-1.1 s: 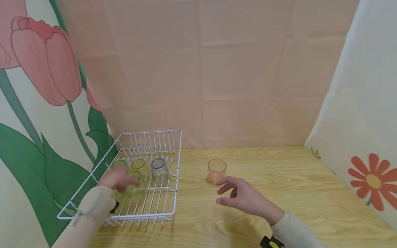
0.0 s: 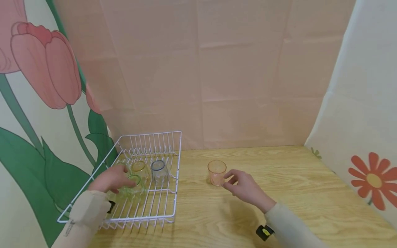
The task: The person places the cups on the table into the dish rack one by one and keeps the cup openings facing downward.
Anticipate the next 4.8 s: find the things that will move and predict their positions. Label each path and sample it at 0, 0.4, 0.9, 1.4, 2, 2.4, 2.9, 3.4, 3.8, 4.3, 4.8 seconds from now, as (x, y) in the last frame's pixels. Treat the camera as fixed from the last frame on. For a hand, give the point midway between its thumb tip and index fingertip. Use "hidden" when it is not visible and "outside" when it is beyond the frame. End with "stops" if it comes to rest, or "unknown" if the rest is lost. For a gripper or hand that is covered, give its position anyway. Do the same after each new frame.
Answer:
orange-pink transparent cup: (216, 172) (216, 172) (216, 172) (217, 173) (216, 176) (215, 176) (212, 181) (207, 185) (206, 187) (209, 190) (211, 193)
left hand: (142, 178) (154, 178) (173, 188) (181, 189) (184, 186) (189, 176) (198, 178) (206, 177) (210, 181) (213, 184) (215, 188)
right hand: (233, 181) (237, 171) (235, 166) (234, 166) (234, 171) (233, 172) (230, 177) (224, 181) (224, 180) (227, 176) (227, 177)

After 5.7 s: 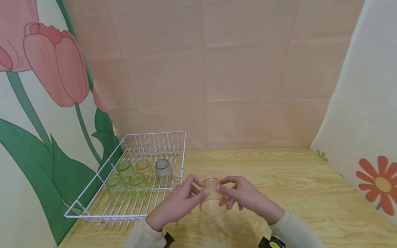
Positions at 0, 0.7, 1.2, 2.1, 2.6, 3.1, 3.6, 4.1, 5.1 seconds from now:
orange-pink transparent cup: (212, 195) (213, 194) (214, 196) (212, 195) (212, 196) (210, 196) (209, 198) (201, 190) (162, 177)
left hand: (216, 189) (217, 193) (218, 194) (218, 187) (219, 191) (221, 190) (221, 193) (210, 183) (169, 174)
right hand: (227, 184) (227, 186) (227, 189) (225, 189) (224, 191) (223, 193) (221, 196) (223, 196) (230, 192)

